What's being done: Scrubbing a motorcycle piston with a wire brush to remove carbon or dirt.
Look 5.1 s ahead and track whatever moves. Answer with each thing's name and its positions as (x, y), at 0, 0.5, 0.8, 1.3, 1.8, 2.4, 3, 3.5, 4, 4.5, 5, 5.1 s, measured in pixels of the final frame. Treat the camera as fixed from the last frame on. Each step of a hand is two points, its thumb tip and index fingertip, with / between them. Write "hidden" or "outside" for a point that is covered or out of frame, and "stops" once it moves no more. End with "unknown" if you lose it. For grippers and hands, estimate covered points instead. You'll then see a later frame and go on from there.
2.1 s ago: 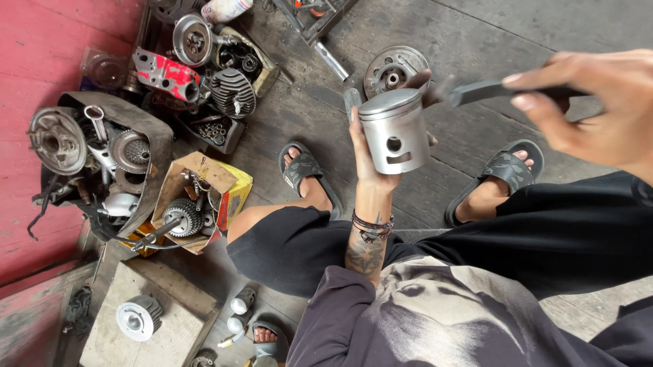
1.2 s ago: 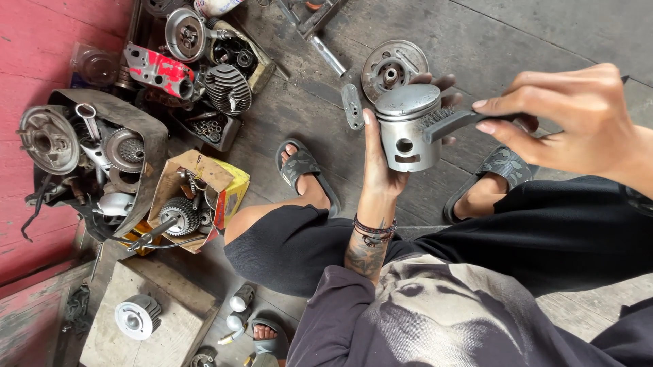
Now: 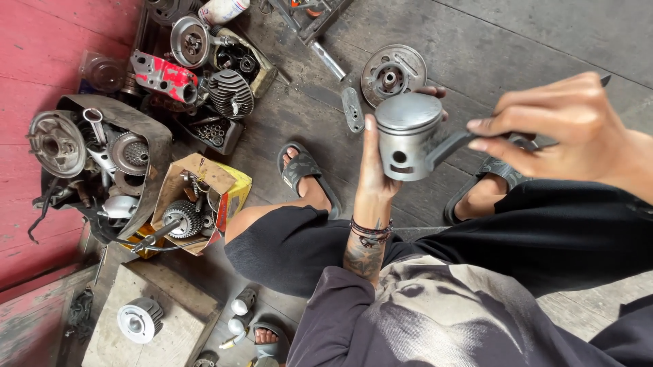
silver motorcycle piston: (409, 137) (417, 120) (422, 115) (420, 115) (410, 118) (413, 117) (417, 132) (418, 131) (412, 136) (412, 137) (410, 132) (407, 131)
black-handled wire brush: (500, 125) (511, 88) (528, 70) (525, 77) (540, 64) (534, 72) (518, 89) (509, 98) (516, 80) (501, 106) (498, 136) (497, 155)
left hand: (366, 114)/(429, 93) (379, 123)/(404, 79) (411, 129)/(403, 75) (412, 129)/(397, 76) (389, 130)/(398, 79) (407, 135)/(398, 78) (384, 134)/(413, 87) (395, 122)/(415, 77) (383, 116)/(414, 73) (396, 125)/(415, 95) (380, 115)/(411, 89) (374, 113)/(403, 85)
right hand: (480, 138)/(494, 136) (488, 101)/(494, 95) (498, 90)/(508, 81) (493, 90)/(508, 89) (510, 81)/(521, 67) (498, 91)/(511, 82) (494, 106)/(499, 99) (490, 117)/(493, 101) (501, 99)/(506, 86) (481, 120)/(487, 112) (470, 142)/(481, 141) (461, 171)/(467, 161)

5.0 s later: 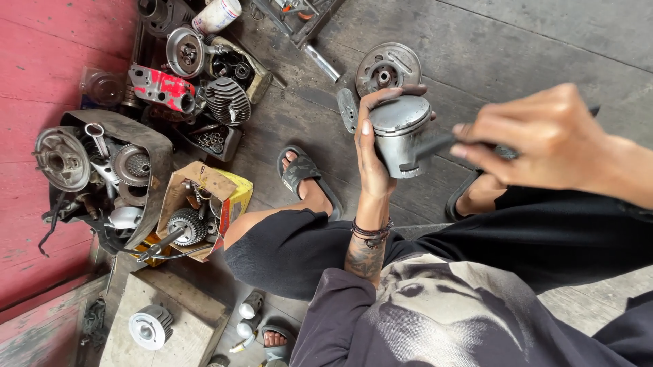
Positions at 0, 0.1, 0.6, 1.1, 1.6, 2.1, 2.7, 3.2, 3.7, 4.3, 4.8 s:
silver motorcycle piston: (401, 136) (398, 134) (403, 135) (395, 136) (392, 148) (393, 145) (392, 146) (380, 142) (383, 142) (378, 148) (408, 133)
black-handled wire brush: (490, 136) (490, 154) (492, 152) (491, 154) (484, 149) (510, 133) (513, 144) (473, 148) (500, 128) (510, 103) (506, 93)
left hand: (370, 120)/(399, 92) (363, 118)/(392, 89) (375, 121)/(400, 94) (361, 118)/(391, 95) (365, 136)/(399, 98) (367, 134)/(402, 91) (377, 144)/(401, 94) (353, 137)/(378, 90) (345, 123)/(389, 86) (342, 118)/(402, 93) (363, 119)/(399, 80)
right hand: (463, 142)/(473, 141) (455, 172)/(460, 161) (456, 171)/(458, 158) (457, 176)/(457, 162) (461, 167)/(465, 156) (493, 135)/(488, 130) (479, 163)/(485, 141) (466, 139)/(459, 162) (478, 139)/(477, 127) (493, 119)/(494, 101) (495, 108)/(485, 88)

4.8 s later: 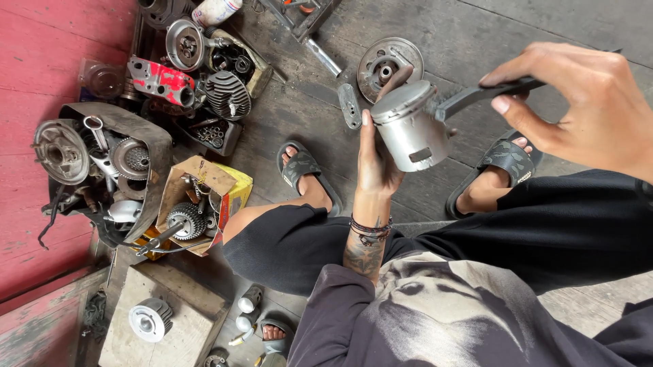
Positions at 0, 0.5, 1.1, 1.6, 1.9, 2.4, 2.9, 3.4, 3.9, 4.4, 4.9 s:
silver motorcycle piston: (412, 126) (403, 133) (414, 135) (406, 129) (409, 133) (416, 137) (403, 141) (397, 148) (398, 150) (402, 151) (406, 160)
black-handled wire brush: (515, 86) (508, 96) (523, 92) (531, 86) (527, 90) (526, 110) (531, 87) (562, 69) (574, 77) (559, 86) (542, 101)
left hand: (366, 111)/(404, 71) (368, 129)/(419, 83) (384, 126)/(425, 86) (383, 143)/(402, 84) (363, 135)/(412, 82) (381, 131)/(422, 88) (360, 122)/(419, 91) (348, 117)/(427, 91) (351, 142)/(425, 84) (344, 125)/(425, 102) (357, 133)/(420, 106)
right hand: (503, 101)/(494, 81) (473, 112)/(470, 119) (493, 116)/(493, 108) (501, 96)/(507, 98) (499, 101)/(499, 99) (481, 127)/(480, 127) (495, 102)/(497, 98) (536, 76)/(549, 60) (538, 83)/(565, 64) (523, 96)/(541, 78) (515, 115)/(524, 96)

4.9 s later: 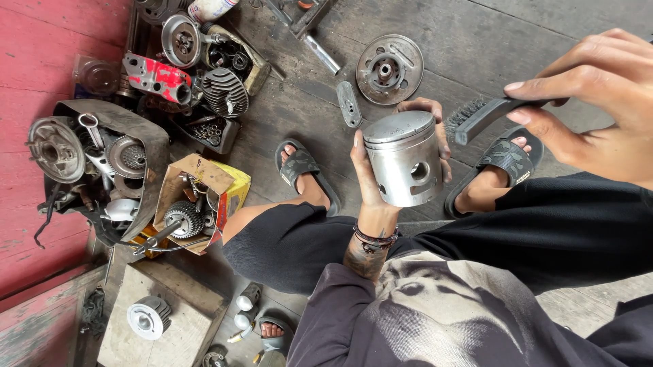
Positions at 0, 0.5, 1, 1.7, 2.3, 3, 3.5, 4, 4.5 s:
silver motorcycle piston: (404, 159) (412, 166) (423, 165) (428, 153) (419, 154) (431, 154) (413, 155) (413, 157) (420, 152)
black-handled wire brush: (541, 99) (537, 104) (534, 155) (533, 130) (530, 111) (537, 128) (546, 102) (543, 109) (528, 139)
left hand: (355, 132)/(418, 104) (371, 164)/(438, 86) (400, 191)/(405, 85) (417, 151)/(424, 100) (400, 149)/(416, 100) (419, 151)/(428, 102) (389, 151)/(409, 103) (398, 161)/(404, 104) (380, 152)/(412, 100)
right hand: (514, 113)/(523, 94) (514, 126)/(518, 108) (510, 181)/(503, 164) (503, 141)/(499, 142) (503, 131)/(504, 124) (508, 140)/(504, 139) (513, 115)/(514, 107) (515, 125)/(514, 117) (490, 141)/(484, 150)

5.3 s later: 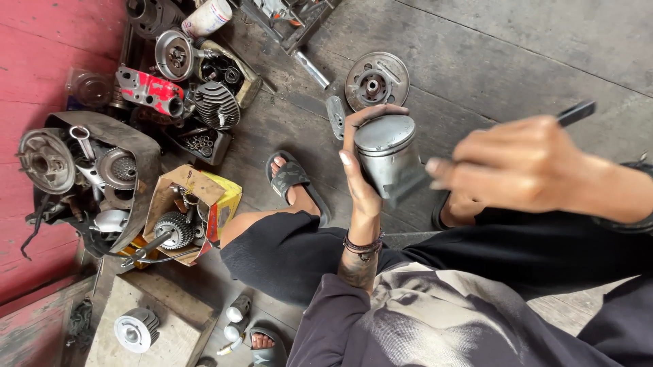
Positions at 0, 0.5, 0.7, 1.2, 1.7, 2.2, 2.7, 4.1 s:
silver motorcycle piston: (390, 155) (415, 54) outside (361, 33) (363, 81) (380, 116) (383, 139) (372, 135)
black-handled wire brush: (485, 155) (510, 85) (497, 54) (480, 61) (473, 55) (465, 70) (460, 91) (458, 100)
left hand: (342, 152)/(384, 109) (410, 41)/outside outside (350, 32)/(341, 0) (368, 84)/(337, 37) (393, 145)/(380, 81) (390, 162)/(384, 108) (373, 135)/(384, 102)
right hand: (442, 184)/(443, 171) (488, 91)/(504, 75) (493, 56)/(492, 42) (468, 75)/(464, 53) (477, 59)/(477, 44) (472, 77)/(466, 63) (480, 99)/(450, 90) (471, 103)/(470, 92)

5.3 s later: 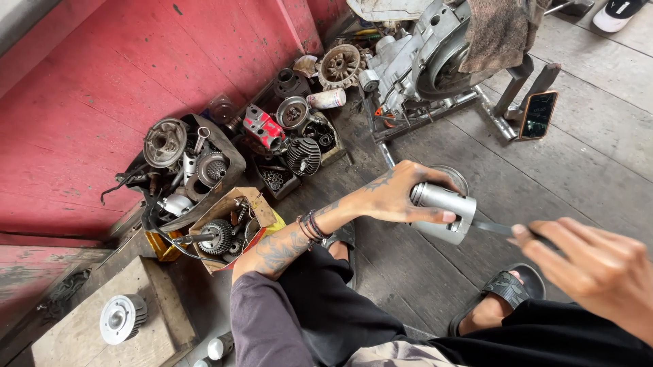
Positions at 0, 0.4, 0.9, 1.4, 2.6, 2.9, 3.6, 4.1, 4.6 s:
silver motorcycle piston: (444, 212) (447, 210) (445, 209) (449, 217) (466, 220) (465, 227) (457, 216) (449, 209) (458, 218)
black-handled wire brush: (525, 234) (523, 235) (538, 227) (510, 225) (545, 242) (536, 250) (537, 221) (539, 225) (549, 222)
left hand: (446, 220)/(457, 198) (455, 204)/(457, 198) (452, 198)/(454, 195) (458, 208)/(458, 203) (463, 249)/(489, 193) (458, 250)/(488, 213) (462, 242)/(476, 188) (453, 235)/(469, 183) (456, 242)/(480, 195)
right hand: (542, 243)/(523, 238) (533, 243)/(517, 239) (549, 230)/(536, 221) (521, 236)/(514, 223) (553, 244)/(542, 246) (535, 247)/(526, 258) (538, 223)/(526, 212) (541, 233)/(532, 220) (542, 229)/(544, 216)

